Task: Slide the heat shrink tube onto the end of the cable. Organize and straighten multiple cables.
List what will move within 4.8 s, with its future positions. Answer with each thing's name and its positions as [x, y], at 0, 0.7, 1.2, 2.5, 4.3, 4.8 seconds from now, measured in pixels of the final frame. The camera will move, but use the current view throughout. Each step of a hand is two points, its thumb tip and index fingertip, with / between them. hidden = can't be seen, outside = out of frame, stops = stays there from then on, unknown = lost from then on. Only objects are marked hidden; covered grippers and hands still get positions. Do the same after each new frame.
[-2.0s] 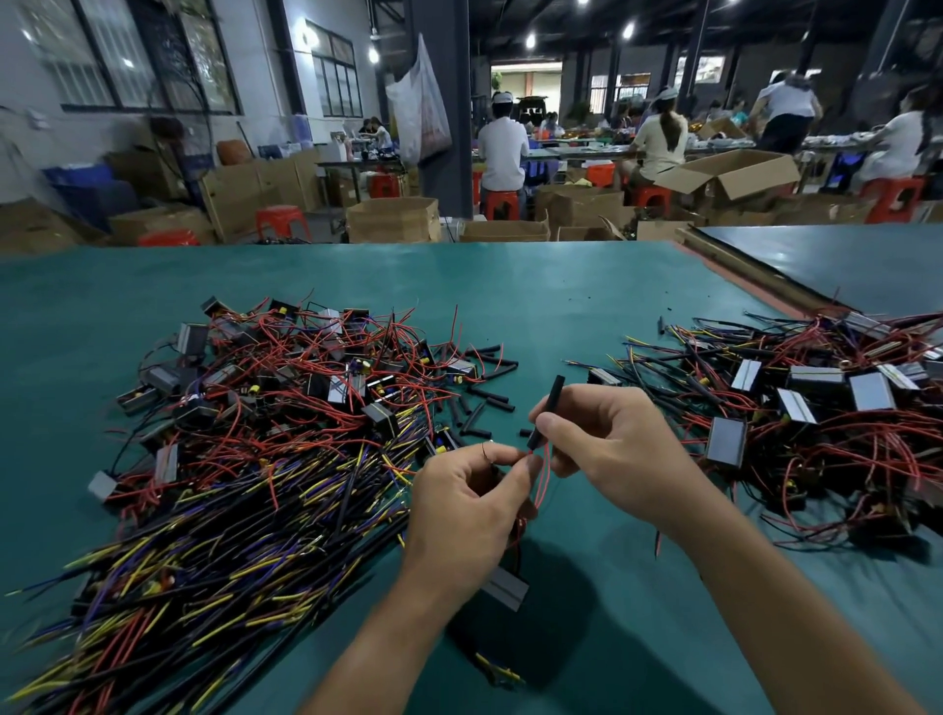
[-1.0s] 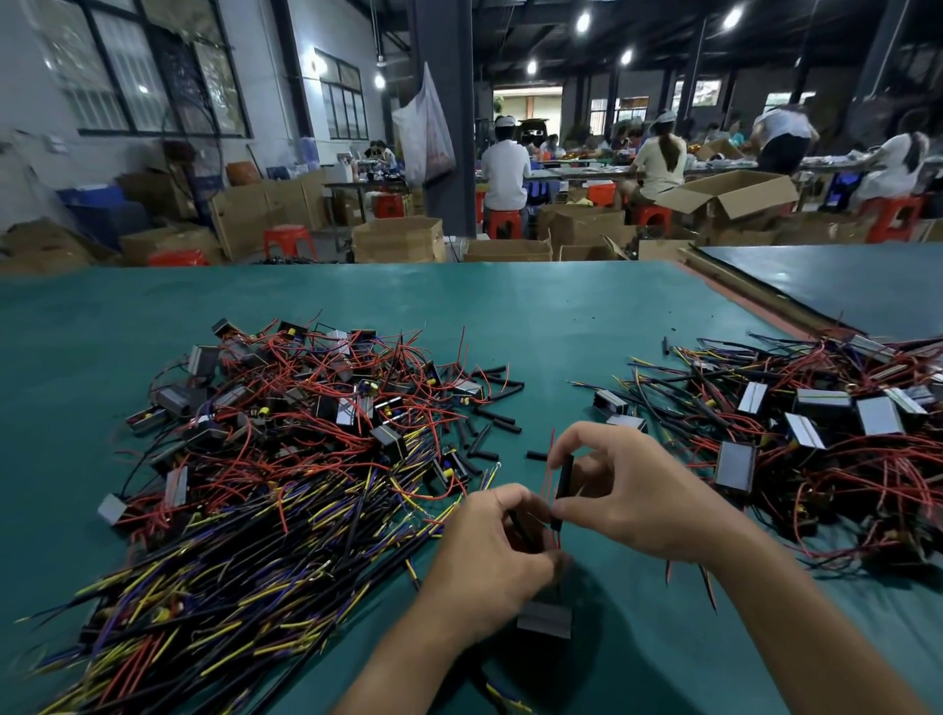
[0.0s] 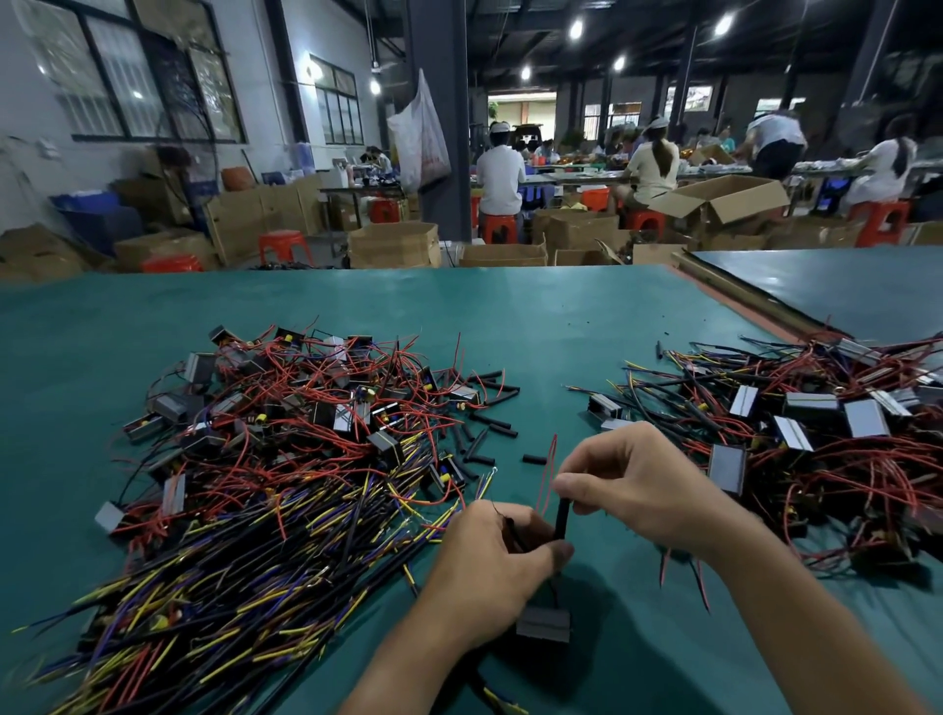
black heat shrink tube: [561, 522] [554, 527] [559, 524] [560, 543] hidden hidden
gray module with red wires: [544, 624] [543, 615] [556, 606] [560, 623] hidden hidden
left hand: [572, 542]/[555, 560] [564, 545]/[553, 547] [573, 527]/[564, 526] [563, 540]/[555, 555] unknown
right hand: [552, 483]/[559, 496] [562, 476]/[561, 490] [562, 471]/[567, 481] [558, 480]/[566, 493] [379, 498]/[371, 516] [393, 550]/[378, 556]

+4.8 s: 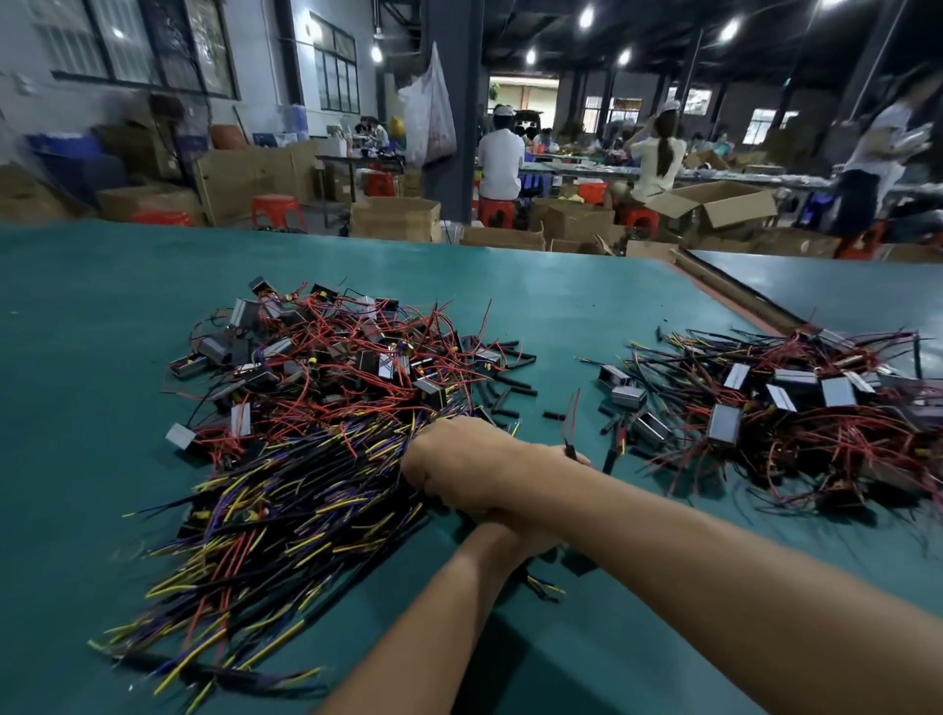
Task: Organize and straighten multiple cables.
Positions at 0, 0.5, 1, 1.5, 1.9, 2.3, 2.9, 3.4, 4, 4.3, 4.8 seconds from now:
black heat shrink tube: hidden [599, 469] [587, 467] [585, 467] [589, 468] [586, 466] [576, 469] [575, 469] [583, 472] [584, 472] [591, 476]
black cable with yellow and purple wires: hidden [530, 342] [626, 390] [646, 356] [633, 367] [627, 373] [626, 371] [617, 372] [599, 364] [618, 367] [642, 353]
right hand: [446, 473]/[434, 477] [527, 331]/[529, 312] [622, 371]/[618, 364] [635, 348]/[624, 366] [626, 363]/[613, 379] [620, 363]/[608, 381] [571, 412]/[569, 417] [565, 427]/[565, 407] [579, 414]/[570, 421] [583, 414]/[581, 411] [589, 394]/[591, 392]

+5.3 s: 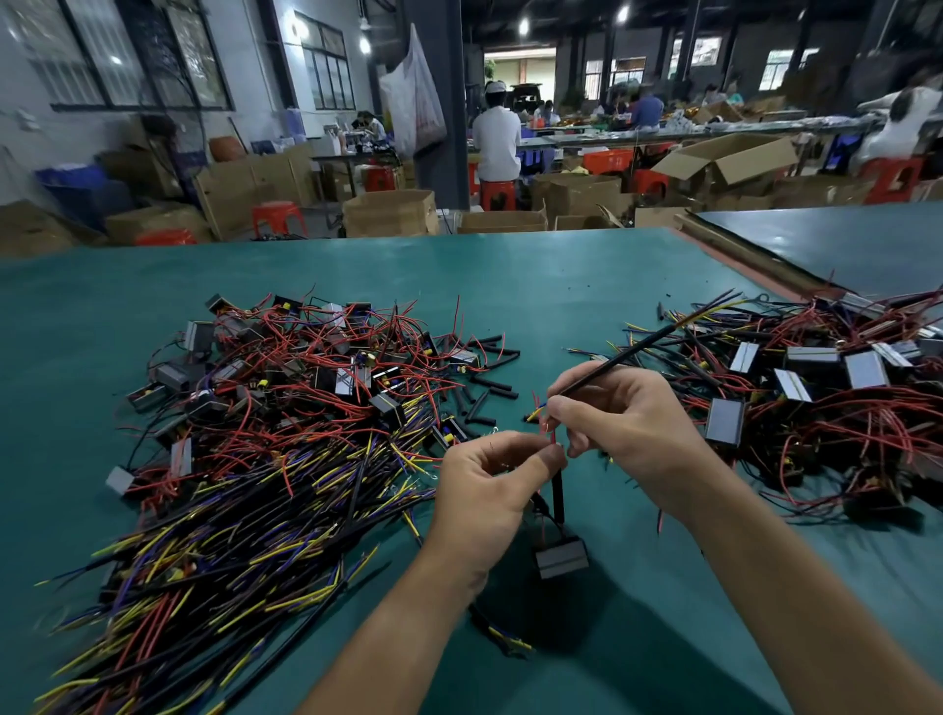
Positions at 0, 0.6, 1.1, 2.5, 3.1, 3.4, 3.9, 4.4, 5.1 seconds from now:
black heat shrink tube: [557, 495] [549, 492] [527, 495] [527, 495] [524, 505] [531, 507] [544, 511] [538, 514] [541, 520]
gray module with red wires: [560, 557] [554, 556] [532, 551] [530, 548] [531, 554] [533, 553] [539, 567] [527, 569] [527, 576]
black cable with yellow and purple wires: [620, 358] [619, 362] [618, 381] [621, 384] [564, 362] [551, 372] [547, 395] [595, 363] [596, 378]
left hand: [560, 450]/[563, 452] [544, 445]/[534, 438] [525, 441]/[535, 431] [539, 431]/[538, 440] [530, 437]/[530, 452] [555, 456]/[563, 457] [555, 460]/[557, 465] [532, 438]/[536, 445] [556, 456]/[561, 455]
right hand: [550, 402]/[552, 399] [549, 407]/[553, 409] [548, 412]/[544, 415] [545, 416]/[542, 422] [532, 420]/[551, 445] [534, 422]/[574, 458] [540, 434]/[564, 457] [543, 422]/[547, 430] [556, 420]/[555, 427]

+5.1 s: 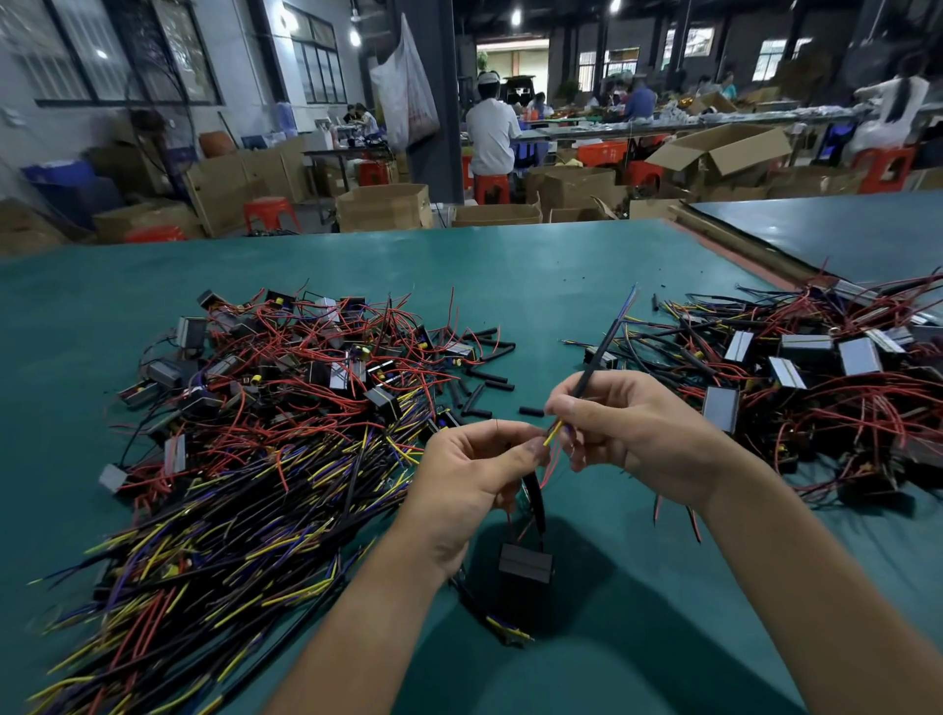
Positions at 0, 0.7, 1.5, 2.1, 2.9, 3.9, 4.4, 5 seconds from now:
black heat shrink tube: [538, 509] [541, 506] [539, 509] [549, 502] [551, 500] [555, 503] stops
gray module with red wires: [525, 565] [530, 563] [531, 572] [536, 572] [540, 574] stops
black cable with yellow and purple wires: [592, 366] [596, 369] [599, 366] [620, 373] [622, 377] [631, 377] [636, 380] [635, 394]
left hand: [553, 444]/[558, 444] [552, 447]/[557, 446] [530, 431]/[536, 443] [536, 446]/[526, 441] [526, 436]/[516, 433] [534, 435]/[529, 433] [531, 431]/[542, 438] [527, 429]/[534, 436]
right hand: [552, 409]/[551, 416] [553, 404]/[545, 401] [531, 402]/[538, 407] [540, 405]/[544, 396] [545, 407]/[541, 407] [546, 411]/[540, 409] [550, 413]/[535, 416] [536, 434]/[529, 426]

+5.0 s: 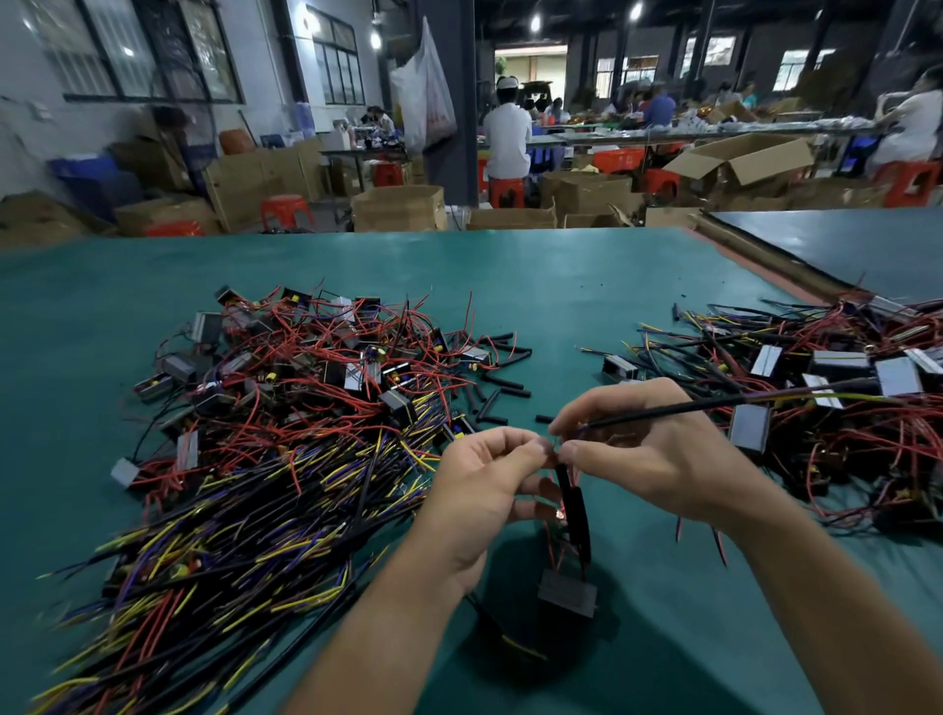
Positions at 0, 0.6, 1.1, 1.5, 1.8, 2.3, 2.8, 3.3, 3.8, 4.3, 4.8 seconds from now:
black cable with yellow and purple wires: [666, 410] [669, 411] [671, 415] [664, 419] [665, 421] [671, 416] [675, 412] [676, 409] [676, 412] [691, 414] [692, 419]
left hand: [550, 442]/[557, 449] [550, 447]/[557, 455] [552, 446]/[557, 454] [559, 449]/[569, 457] [562, 457]/[574, 465] [580, 467]/[573, 469] [579, 470]/[583, 479] [591, 475]/[579, 480] [560, 457]/[571, 462] stops
right hand: [560, 447]/[553, 439] [563, 443]/[559, 445] [560, 441]/[559, 449] [560, 439]/[559, 447] [561, 445]/[554, 453] [562, 444]/[554, 449] [567, 441]/[561, 443] [570, 444]/[568, 453] stops

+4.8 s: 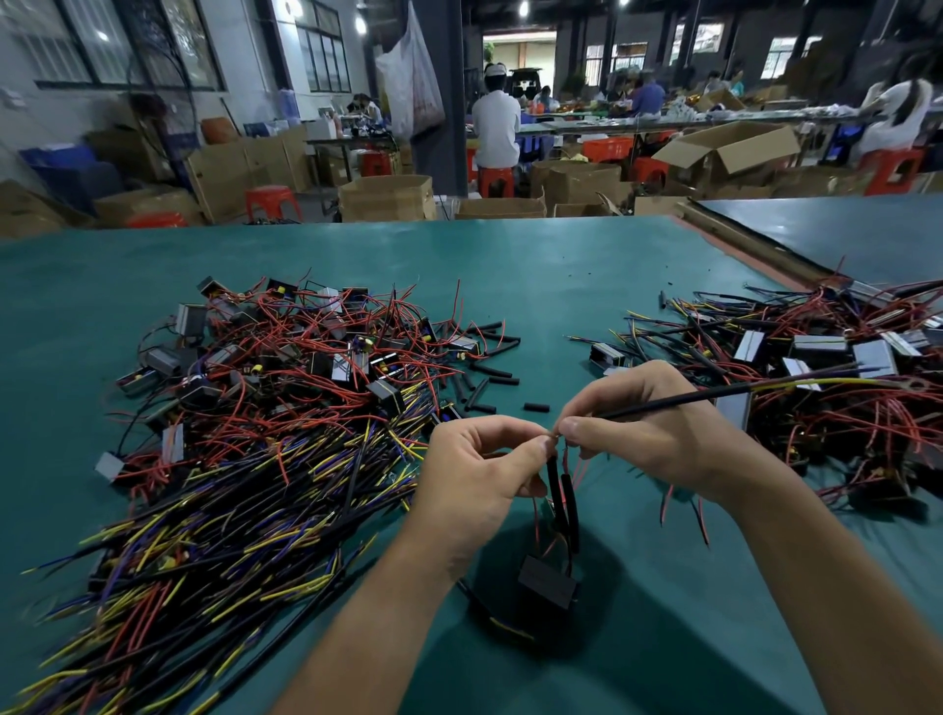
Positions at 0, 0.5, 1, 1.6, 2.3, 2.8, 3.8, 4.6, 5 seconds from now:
black heat shrink tube: [570, 513] [567, 513] [567, 524] [565, 518] [571, 524] [571, 525] [576, 522] [558, 509] [540, 501]
gray module with red wires: [547, 582] [547, 582] [544, 593] [544, 590] [545, 590] [545, 590] [544, 592] [525, 577] [506, 565]
black cable with yellow and purple wires: [672, 401] [670, 419] [667, 429] [664, 412] [671, 409] [665, 419] [682, 410] [670, 387] [660, 379]
left hand: [549, 440]/[558, 444] [546, 440]/[557, 449] [553, 448]/[560, 455] [553, 441]/[551, 446] [558, 445]/[553, 452] [555, 444]/[558, 455] [573, 471]/[568, 463] [558, 444]/[567, 440] [550, 438]/[559, 430]
right hand: [558, 424]/[555, 432] [551, 438]/[559, 446] [556, 437]/[568, 457] [558, 430]/[559, 430] [554, 442]/[561, 442] [554, 441]/[562, 448] [575, 438]/[562, 449] [562, 418]/[560, 416] [563, 413]/[564, 412]

